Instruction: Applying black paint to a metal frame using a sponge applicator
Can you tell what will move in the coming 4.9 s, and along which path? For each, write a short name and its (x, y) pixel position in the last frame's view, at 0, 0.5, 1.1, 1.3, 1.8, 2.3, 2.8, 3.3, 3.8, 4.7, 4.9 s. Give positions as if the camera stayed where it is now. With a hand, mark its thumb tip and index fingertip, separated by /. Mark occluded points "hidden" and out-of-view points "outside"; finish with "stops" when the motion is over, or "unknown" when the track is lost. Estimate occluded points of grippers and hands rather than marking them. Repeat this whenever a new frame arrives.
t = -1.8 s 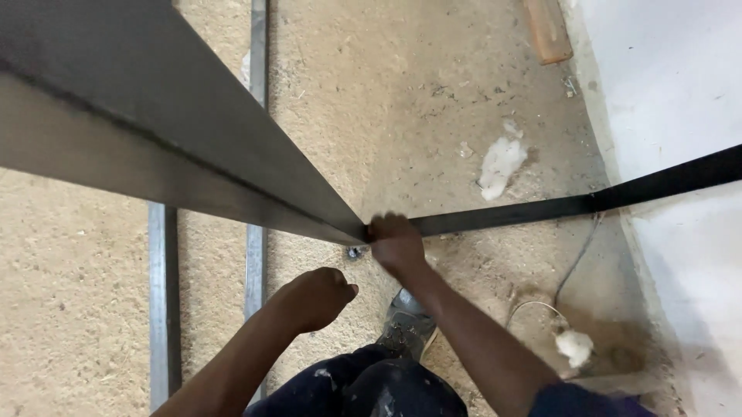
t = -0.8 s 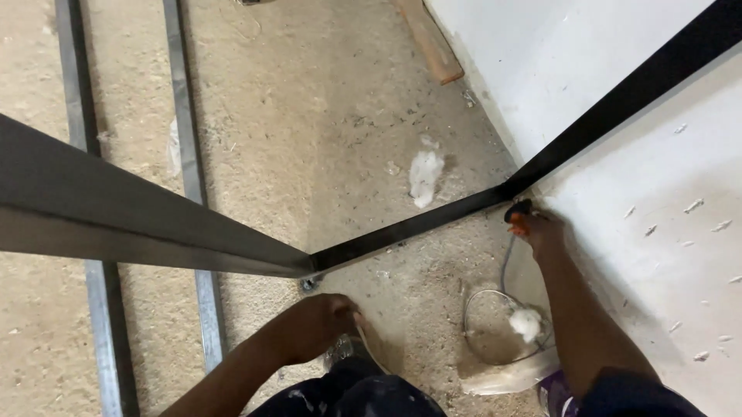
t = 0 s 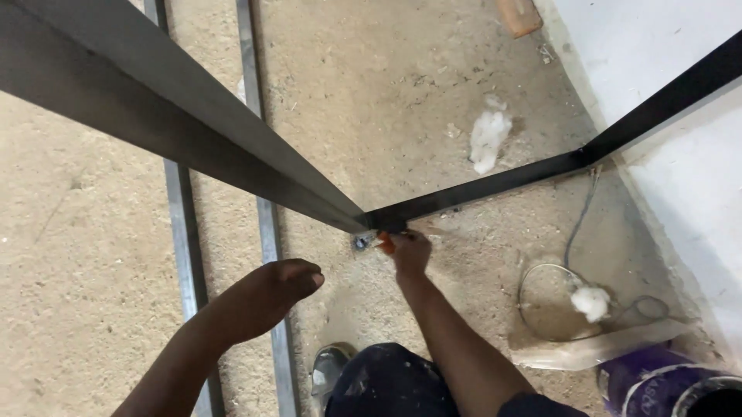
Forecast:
orange sponge with black paint: (388, 236) (374, 245) (324, 225) (340, 81) (366, 226) (343, 255) (372, 261) (327, 238) (37, 259) outside hidden
left hand: (316, 275)/(320, 283) (305, 289)/(310, 302) (274, 303)/(284, 303) (275, 297)/(281, 296) (266, 303)/(280, 293) (237, 328)/(257, 315) (178, 393)/(226, 369) (201, 351)/(233, 328) (248, 227)/(268, 220) (217, 204)/(239, 203) (194, 213)/(220, 208)
right hand: (392, 234)/(393, 232) (377, 240)/(374, 242) (348, 215)/(353, 217) (327, 120)/(331, 106) (367, 219)/(366, 222) (346, 241)/(354, 257) (378, 253)/(374, 252) (338, 237)/(333, 235) (56, 315)/(69, 271) unknown

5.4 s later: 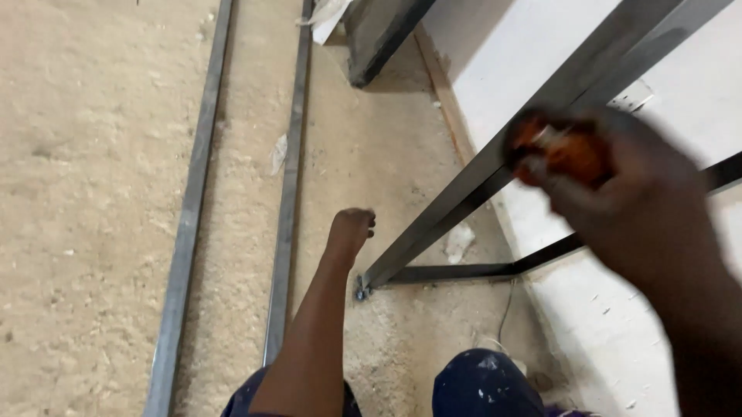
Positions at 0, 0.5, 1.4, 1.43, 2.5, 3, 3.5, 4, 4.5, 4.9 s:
orange sponge with black paint: (559, 151) hidden hidden hidden hidden (386, 334) (565, 384) (589, 407) (539, 359) (534, 354)
left hand: (369, 213)/(374, 225) (363, 219)/(367, 225) (374, 239)/(371, 248) (373, 238)/(370, 247) (369, 244)/(366, 254) (356, 260)/(350, 267) (493, 310)/(485, 309) (575, 379)/(558, 386) (547, 364)/(540, 377) (544, 359)/(530, 372)
right hand: (534, 174)/(554, 139) (415, 227)/(421, 233) (378, 272)/(378, 273) (378, 276)/(379, 276) (347, 302)/(354, 300) (381, 325)/(387, 321) (560, 373)/(565, 375) (597, 412)/(599, 416) (529, 415)/outside (522, 391)/(543, 371)

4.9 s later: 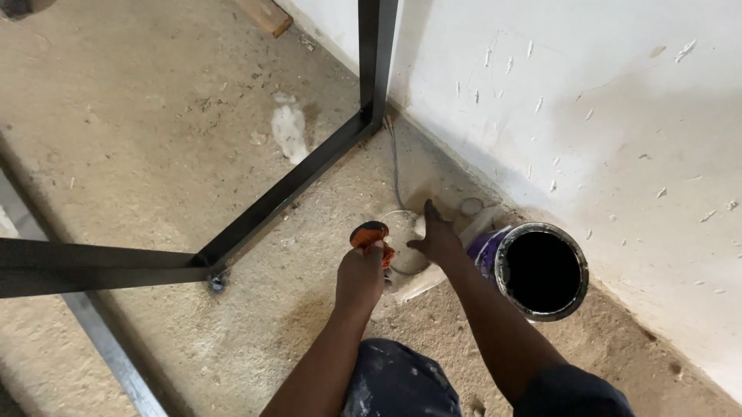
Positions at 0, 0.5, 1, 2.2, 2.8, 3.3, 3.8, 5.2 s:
orange sponge with black paint: (371, 240) (366, 233) (369, 236) (487, 259) (495, 266) (605, 244) (547, 197) (483, 233)
purple paint can: (531, 271) (531, 271) (531, 271) (543, 286) (548, 287) (582, 288) (521, 235) (484, 245)
grey cable with white cotton wad: (410, 224) (414, 243) (425, 242) (527, 341) (523, 339) (538, 336) outside (698, 411)
whitish plastic strip: (427, 278) (467, 254) (479, 235) (512, 329) (537, 344) (470, 321) (531, 335) (531, 335)
left hand: (377, 245)/(381, 258) (372, 237)/(379, 248) (375, 239)/(382, 251) (504, 261)/(503, 265) (506, 274)/(510, 283) (616, 252)/(607, 264) (546, 203)/(547, 212) (434, 236)/(427, 228)
right hand: (413, 246)/(428, 204) (412, 273)/(421, 261) (432, 263)/(436, 258) (521, 359)/(527, 362) (513, 359)/(518, 360) (539, 350)/(539, 351) (635, 360)/(680, 365) (480, 238)/(486, 233)

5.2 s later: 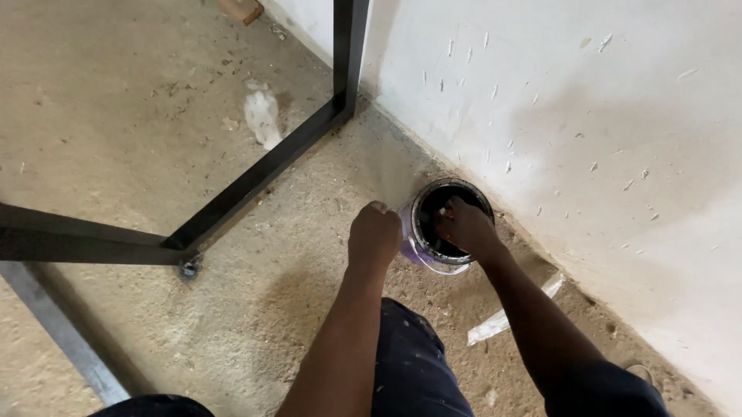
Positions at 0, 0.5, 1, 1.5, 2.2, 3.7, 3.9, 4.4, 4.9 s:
orange sponge with black paint: (443, 215) (445, 221) (447, 227) (442, 232) (439, 236) (176, 257) (218, 221) (313, 138) (200, 226)
left hand: (391, 216)/(387, 210) (396, 211)/(393, 204) (392, 207)/(389, 196) (387, 209)/(385, 199) (336, 220)/(338, 211) (209, 301)/(209, 294) (202, 291)/(202, 284) (235, 266)/(232, 258) (199, 288)/(211, 285)
right hand: (439, 220)/(447, 215) (445, 216)/(444, 220) (445, 213)/(447, 220) (436, 219)/(442, 229) (438, 223)/(443, 239) (182, 258)/(187, 257) (218, 221)/(221, 221) (317, 138)/(317, 139) (199, 229)/(210, 224)

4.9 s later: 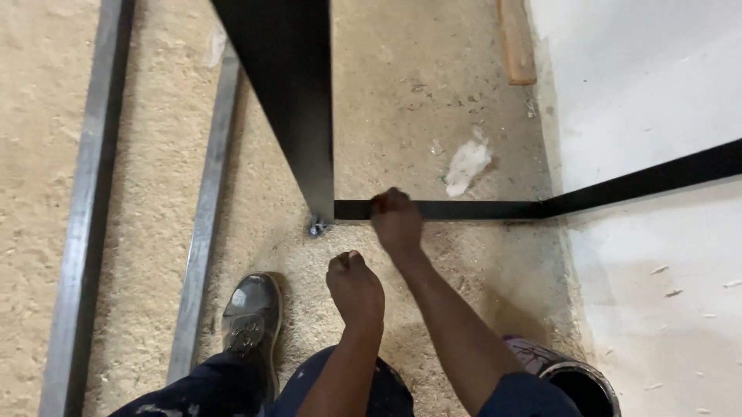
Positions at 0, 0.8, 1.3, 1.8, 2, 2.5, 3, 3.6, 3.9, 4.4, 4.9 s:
orange sponge with black paint: (378, 204) (359, 167) (450, 207) (522, 240) (528, 230) (329, 231) (338, 239) (359, 243) (331, 232) (325, 235) (349, 177)
left hand: (354, 254)/(354, 257) (369, 271)/(376, 279) (378, 274)/(381, 271) (395, 278)/(396, 277) (395, 277)/(397, 276) (343, 261)/(344, 250) (333, 262)/(334, 249) (344, 259)/(344, 248) (340, 257)/(342, 247) (312, 266)/(309, 255) (273, 277)/(280, 266)
right hand: (378, 206)/(385, 208) (368, 172)/(361, 172) (504, 185)/(511, 191) (528, 243)/(527, 237) (531, 229)/(527, 231) (338, 236)/(336, 230) (347, 244)/(342, 243) (366, 241)/(363, 241) (342, 235)/(340, 229) (336, 235)/(323, 228) (362, 148)/(353, 166)

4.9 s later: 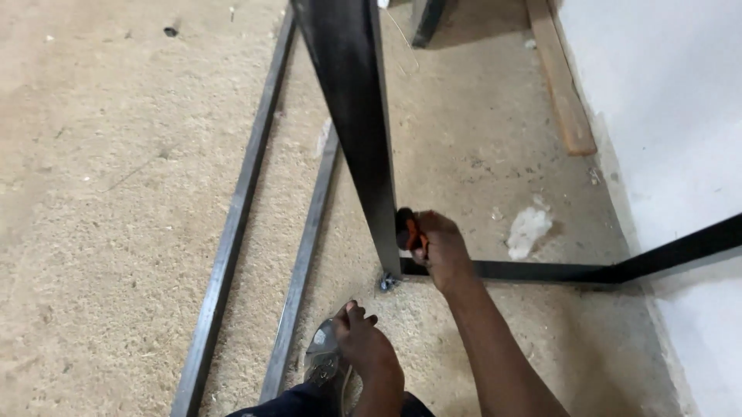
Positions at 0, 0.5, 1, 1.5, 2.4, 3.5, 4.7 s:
orange sponge with black paint: (410, 233) (397, 206) (437, 46) (365, 221) outside hidden outside
left hand: (350, 308)/(356, 302) (278, 217)/(295, 208) (324, 220)/(344, 234) (311, 183)/(332, 204) (307, 160)/(324, 180) (284, 185)/(306, 194) (516, 351)/(530, 334)
right hand: (421, 211)/(413, 225) (404, 209)/(396, 197) (441, 34)/outside (371, 218)/(378, 218) outside (343, 179)/(342, 182) (630, 400)/(648, 409)

